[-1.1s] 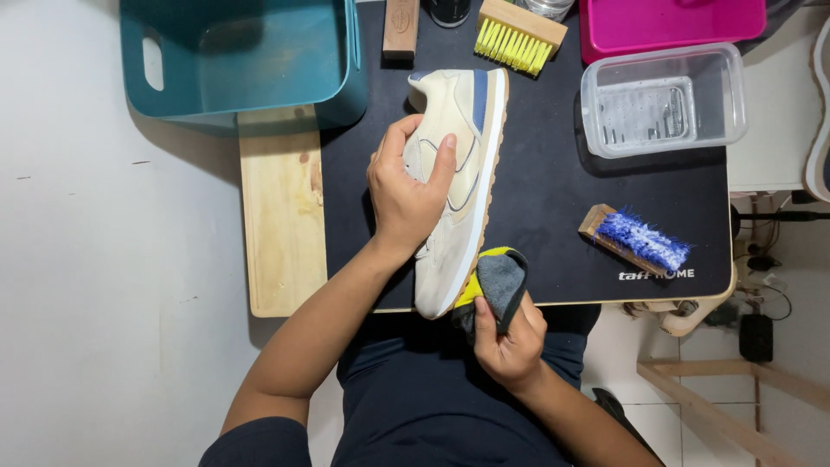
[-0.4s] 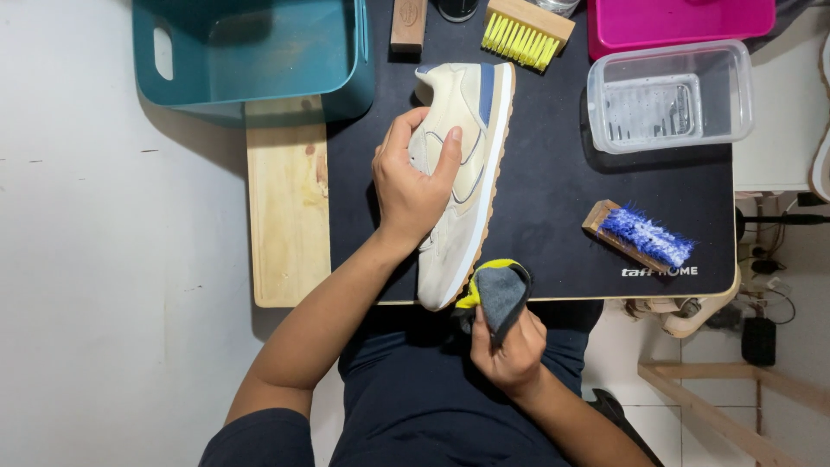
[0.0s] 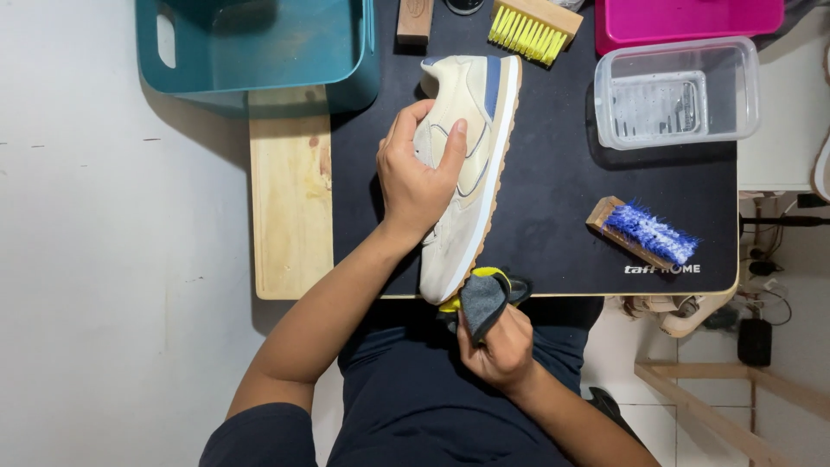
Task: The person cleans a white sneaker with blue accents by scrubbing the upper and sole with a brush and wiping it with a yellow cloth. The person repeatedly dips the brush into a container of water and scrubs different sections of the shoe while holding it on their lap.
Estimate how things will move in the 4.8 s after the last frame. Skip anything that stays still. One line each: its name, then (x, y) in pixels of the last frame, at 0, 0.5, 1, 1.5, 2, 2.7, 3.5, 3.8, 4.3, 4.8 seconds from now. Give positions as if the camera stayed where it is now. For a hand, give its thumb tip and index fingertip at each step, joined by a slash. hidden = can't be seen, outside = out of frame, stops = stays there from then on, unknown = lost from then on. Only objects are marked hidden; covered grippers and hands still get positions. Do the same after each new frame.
yellow and grey cloth: (484, 301) (488, 292) (481, 305) (482, 305) (473, 311) (480, 305) (491, 268) (505, 221) (515, 171) (493, 253)
right hand: (460, 316)/(468, 297) (474, 303)/(472, 304) (462, 318)/(464, 323) (467, 327)/(476, 326) (458, 329)/(465, 327) (460, 331)/(469, 323) (474, 278)/(480, 271) (484, 203)/(487, 215) (502, 161)/(508, 197) (477, 258)/(476, 274)

